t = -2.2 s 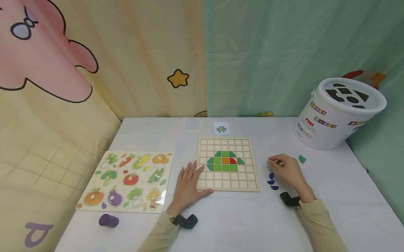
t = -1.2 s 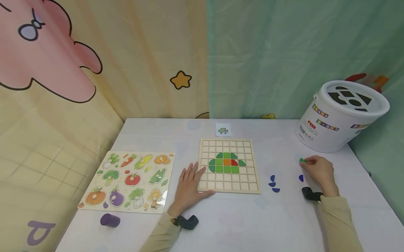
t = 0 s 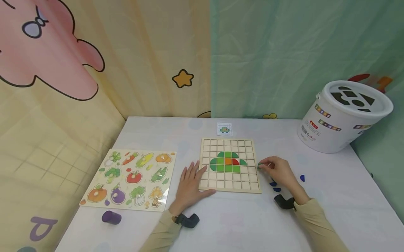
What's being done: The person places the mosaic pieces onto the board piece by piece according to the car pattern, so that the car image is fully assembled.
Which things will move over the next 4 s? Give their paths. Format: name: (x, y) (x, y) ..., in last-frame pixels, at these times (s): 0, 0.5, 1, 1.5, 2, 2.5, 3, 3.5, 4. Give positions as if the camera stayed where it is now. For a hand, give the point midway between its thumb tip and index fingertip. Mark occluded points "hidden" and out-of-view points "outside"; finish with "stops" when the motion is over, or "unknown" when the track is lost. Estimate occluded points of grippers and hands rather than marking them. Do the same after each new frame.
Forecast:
green quarter-circle mosaic piece: (259, 166) (245, 170) stops
right hand: (260, 166) (247, 170) (244, 168) (244, 169) (245, 170) (258, 166) (275, 175) stops

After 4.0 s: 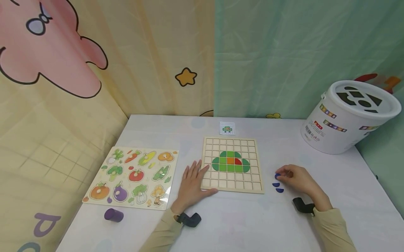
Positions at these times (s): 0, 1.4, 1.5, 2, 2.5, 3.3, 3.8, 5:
blue semicircle mosaic piece: (278, 176) (268, 173) (264, 173) (239, 173) (225, 173) stops
right hand: (277, 177) (268, 176) (263, 175) (239, 177) (224, 176) (221, 175) (222, 175) (271, 173)

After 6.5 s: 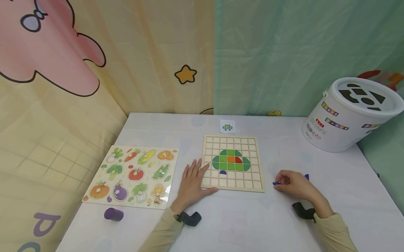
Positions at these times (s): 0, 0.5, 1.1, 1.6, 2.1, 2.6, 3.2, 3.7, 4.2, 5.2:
blue semicircle mosaic piece: (276, 183) (277, 183) (272, 178) (251, 178) (232, 176) (224, 175) stops
right hand: (276, 186) (276, 186) (270, 181) (250, 182) (230, 180) (223, 179) (221, 178) (221, 178) (237, 175) (280, 188)

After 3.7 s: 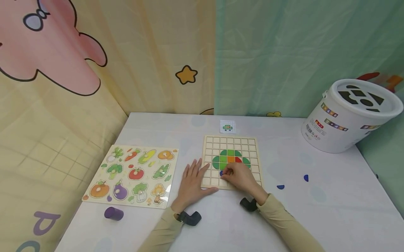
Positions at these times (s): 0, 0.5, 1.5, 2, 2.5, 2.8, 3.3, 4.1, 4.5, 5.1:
blue semicircle mosaic piece: (281, 187) (281, 187) (281, 186) (280, 185) (280, 185) (279, 184) (278, 184) (280, 182) (275, 180) (255, 176)
right hand: (221, 178) (237, 175) (279, 188) (279, 188) (280, 189) (280, 188) (278, 188) (279, 185) (275, 182) (255, 179)

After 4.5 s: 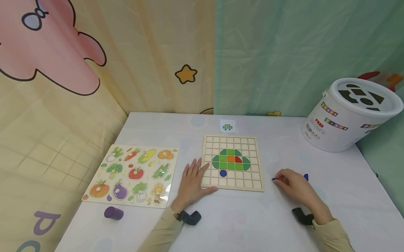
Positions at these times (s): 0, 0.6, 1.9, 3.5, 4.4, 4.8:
blue semicircle mosaic piece: (275, 179) (255, 175) (239, 173) stops
right hand: (275, 182) (255, 178) (238, 175) (306, 178) (310, 183) (310, 184)

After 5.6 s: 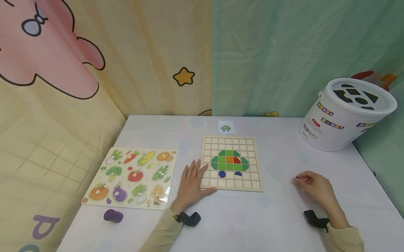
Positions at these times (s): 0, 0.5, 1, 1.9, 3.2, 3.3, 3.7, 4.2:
blue semicircle mosaic piece: (298, 177) (273, 176) (254, 179) (238, 176) stops
right hand: (297, 181) (272, 180) (255, 182) (238, 178) stops

